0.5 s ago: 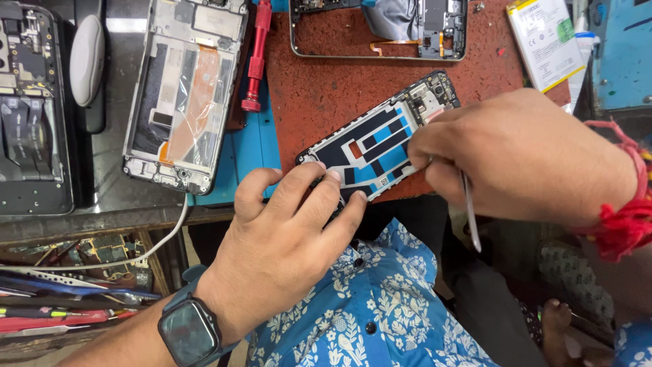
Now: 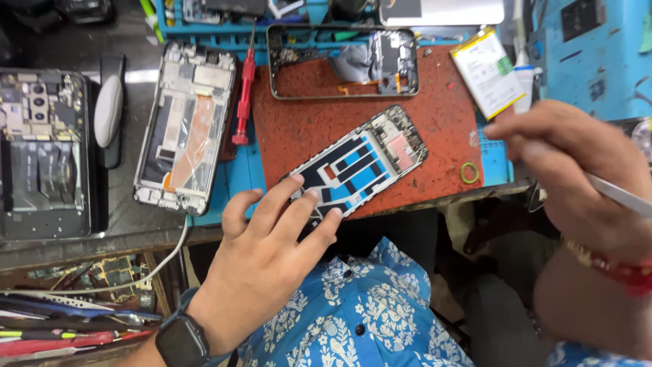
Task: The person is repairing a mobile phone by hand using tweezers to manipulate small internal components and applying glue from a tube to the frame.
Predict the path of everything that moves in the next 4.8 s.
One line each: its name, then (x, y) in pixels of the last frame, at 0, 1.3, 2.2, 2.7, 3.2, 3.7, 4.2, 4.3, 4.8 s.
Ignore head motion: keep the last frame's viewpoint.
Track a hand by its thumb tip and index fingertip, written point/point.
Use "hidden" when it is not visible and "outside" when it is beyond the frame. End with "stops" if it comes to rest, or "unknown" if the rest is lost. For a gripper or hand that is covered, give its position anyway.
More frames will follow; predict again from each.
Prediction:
metal tweezers: (601, 188) (465, 121) stops
phone chassis with blue and black strips: (351, 170) (372, 151) (385, 158) (383, 153) stops
blue and white glue tube: (524, 87) (524, 87) (613, 123) (540, 101) (538, 94) (550, 126) (615, 137) (613, 131) (640, 182)
left hand: (320, 243)/(334, 213) (366, 231)/(365, 174) (374, 201)/(346, 88) (374, 193)/(347, 86) (373, 191)/(349, 87) (371, 194)/(343, 89) (371, 195)/(342, 94) (372, 196)/(343, 94) (372, 196)/(354, 99)
right hand: (525, 150)/(495, 136) (522, 129)/(545, 116) outside (542, 141)/(551, 96) (531, 136)/(544, 114) (593, 151)/(576, 154) (597, 185)/(616, 187) (615, 185)/(620, 183) outside

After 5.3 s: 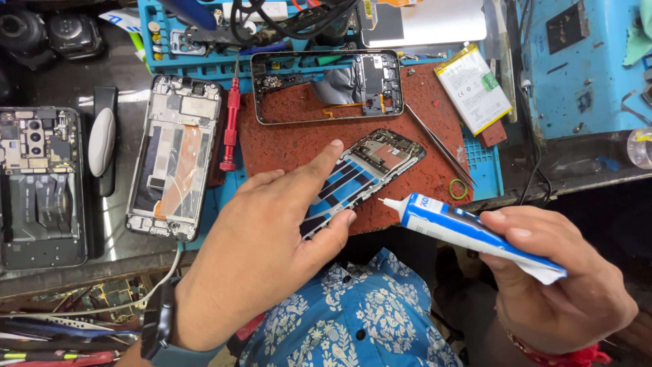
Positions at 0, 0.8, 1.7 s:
blue and white glue tube: (471, 232) (457, 232) (460, 234)
right hand: (484, 238)/(519, 220) (472, 235)/(498, 224) (485, 243)/(501, 231)

